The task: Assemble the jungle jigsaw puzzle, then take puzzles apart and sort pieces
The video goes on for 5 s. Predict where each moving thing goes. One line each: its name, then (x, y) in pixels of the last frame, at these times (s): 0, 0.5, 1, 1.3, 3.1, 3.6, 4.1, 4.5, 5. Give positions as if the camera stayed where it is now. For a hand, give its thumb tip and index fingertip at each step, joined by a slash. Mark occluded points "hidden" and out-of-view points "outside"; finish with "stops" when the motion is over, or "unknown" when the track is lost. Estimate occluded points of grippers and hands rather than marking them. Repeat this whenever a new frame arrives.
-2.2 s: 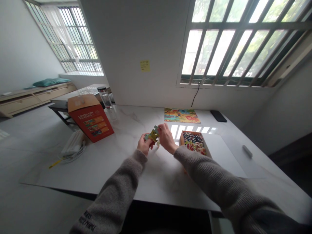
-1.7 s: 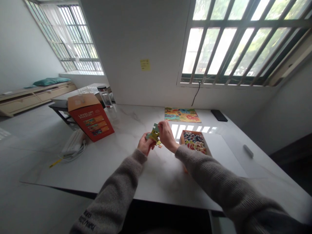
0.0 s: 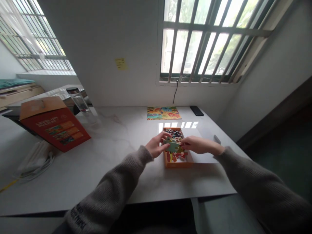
orange puzzle box with white flap lid: (177, 155) (177, 155) (177, 155) (177, 155) (177, 155) (177, 155) (154, 144) (171, 150) (183, 142)
colorful jungle jigsaw puzzle: (164, 113) (164, 113) (164, 113) (164, 113) (163, 112) (156, 115) (147, 121) stops
stack of green-backed puzzle pieces: (172, 145) (174, 153) (175, 153) (151, 166) stops
left hand: (170, 145)/(171, 138) (173, 155)/(175, 154) (175, 161)/(175, 147) (173, 158)/(175, 148) (148, 121)/(149, 117) (143, 124)/(142, 121) (133, 133)/(134, 130) (135, 131)/(138, 127) (134, 134)/(137, 133)
right hand: (183, 147)/(186, 151) (184, 157)/(184, 159) (182, 147)/(181, 147) (181, 149)/(181, 149) (178, 119)/(178, 118) (173, 121)/(173, 122) (158, 134)/(154, 129) (175, 137)/(168, 133) (178, 134)/(170, 127)

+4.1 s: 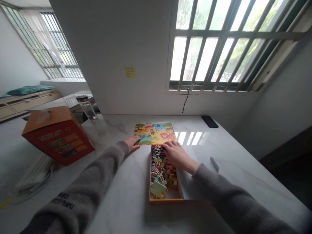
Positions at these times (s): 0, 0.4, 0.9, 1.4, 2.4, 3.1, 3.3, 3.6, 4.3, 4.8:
orange puzzle box with white flap lid: (165, 173) (184, 177) (200, 167) stops
colorful jungle jigsaw puzzle: (155, 133) (155, 133) (153, 136) (149, 152) (149, 154) (151, 153) (150, 154) (150, 155) (151, 162) (151, 162)
stack of colorful jungle puzzle pieces: hidden hidden hidden hidden hidden hidden hidden hidden (153, 169) (158, 161)
left hand: (139, 146)/(140, 142) (141, 143)/(144, 139) (140, 148)/(143, 146) (149, 171)/(148, 171) (138, 166)/(141, 164) (135, 163)/(135, 154) (131, 166)/(131, 159) (129, 162)/(134, 158) (144, 169)/(151, 164) (127, 158)/(124, 148)
right hand: (167, 151)/(163, 145) (187, 156)/(179, 150) (192, 154)/(182, 144) (154, 173)/(148, 168) (156, 164)/(157, 164) (157, 162)/(156, 155) (158, 163)/(157, 155) (157, 163)/(156, 156) (157, 161)/(153, 157) (156, 162)/(156, 154)

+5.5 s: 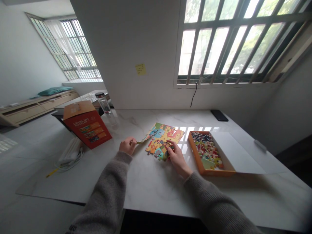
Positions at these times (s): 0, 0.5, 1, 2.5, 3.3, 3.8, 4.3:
stack of colorful jungle puzzle pieces: (169, 146) (166, 147) (165, 147) (150, 143) (146, 143) (149, 149) (154, 147)
left hand: (135, 140)/(137, 143) (146, 148)/(145, 153) (146, 153)/(146, 154) (152, 144)/(151, 143) (145, 141)/(145, 139) (150, 141)/(150, 140) (157, 143)/(157, 140)
right hand: (167, 146)/(166, 141) (164, 147)/(163, 144) (164, 148)/(163, 143) (167, 151)/(165, 144) (163, 150)/(160, 148) (170, 144)/(166, 141) (167, 149)/(159, 143)

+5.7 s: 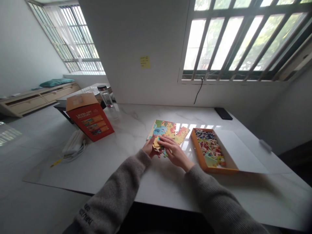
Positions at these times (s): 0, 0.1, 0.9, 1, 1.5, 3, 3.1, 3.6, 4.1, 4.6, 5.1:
stack of colorful jungle puzzle pieces: (157, 144) (157, 143) (159, 145) (159, 144) (152, 139) (222, 156) (221, 159) (219, 159) (223, 159) (226, 160) (226, 160)
left hand: (158, 136)/(161, 136) (159, 137)/(157, 134) (159, 137)/(159, 137) (158, 135)/(163, 140) (153, 134)/(148, 129) (179, 161)/(185, 156) (179, 161)/(184, 156) (178, 161)/(184, 158) (209, 157)/(211, 152) (216, 160)/(220, 157) (200, 160)/(204, 156)
right hand: (166, 146)/(159, 139) (170, 144)/(165, 137) (172, 141)/(168, 138) (166, 144)/(161, 139) (162, 142)/(160, 132) (219, 160)/(210, 149) (217, 163)/(208, 150) (228, 160)/(213, 150) (221, 161)/(215, 145) (222, 160)/(218, 150) (220, 158)/(213, 146)

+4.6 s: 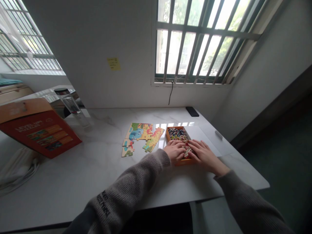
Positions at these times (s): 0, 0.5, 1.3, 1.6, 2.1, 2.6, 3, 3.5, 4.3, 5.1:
colorful jungle jigsaw puzzle: (143, 135) (143, 135) (142, 133) (134, 130) (131, 131) stops
stack of yellow-orange puzzle pieces: hidden hidden hidden (151, 140) (145, 152) (136, 153) (134, 144) (143, 153) (144, 153) (140, 148)
left hand: (185, 154)/(188, 151) (171, 157)/(175, 152) (152, 138)/(150, 130) (138, 139)/(141, 135) (140, 159)/(145, 146) (136, 154)/(135, 150) (140, 143)/(136, 144) (144, 148)/(141, 148) (150, 150)/(152, 143) (143, 149)/(141, 145)
right hand: (189, 153)/(186, 144) (186, 152)/(180, 142) (145, 157)/(143, 152) (143, 161)/(139, 159) (151, 152)/(145, 147) (142, 163)/(142, 152) (143, 162)/(147, 153) (147, 152)/(147, 152) (150, 143)/(149, 133) (157, 165)/(152, 153)

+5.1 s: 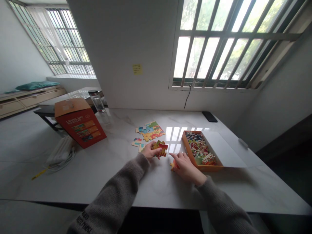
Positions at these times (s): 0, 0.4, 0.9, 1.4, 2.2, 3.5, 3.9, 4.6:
stack of yellow-orange puzzle pieces: (159, 148) (160, 151) (164, 151) (162, 149) (167, 147) (164, 148) (168, 146) (167, 146)
pink and blue puzzle pieces: (138, 142) (138, 142) (138, 142) (138, 142) (138, 142) (138, 142) (139, 142) (143, 138)
left hand: (163, 149)/(159, 146) (164, 152)/(161, 146) (163, 145)/(163, 147) (138, 133)/(137, 127) (162, 151)/(167, 144) (153, 150)/(151, 136) (140, 147)/(137, 137) (148, 141)/(150, 135)
right hand: (175, 166)/(170, 154) (171, 166)/(166, 155) (163, 145)/(165, 138) (164, 145)/(165, 143) (169, 143)/(166, 143) (165, 146)/(165, 140) (167, 143)/(169, 139) (168, 143)/(169, 140)

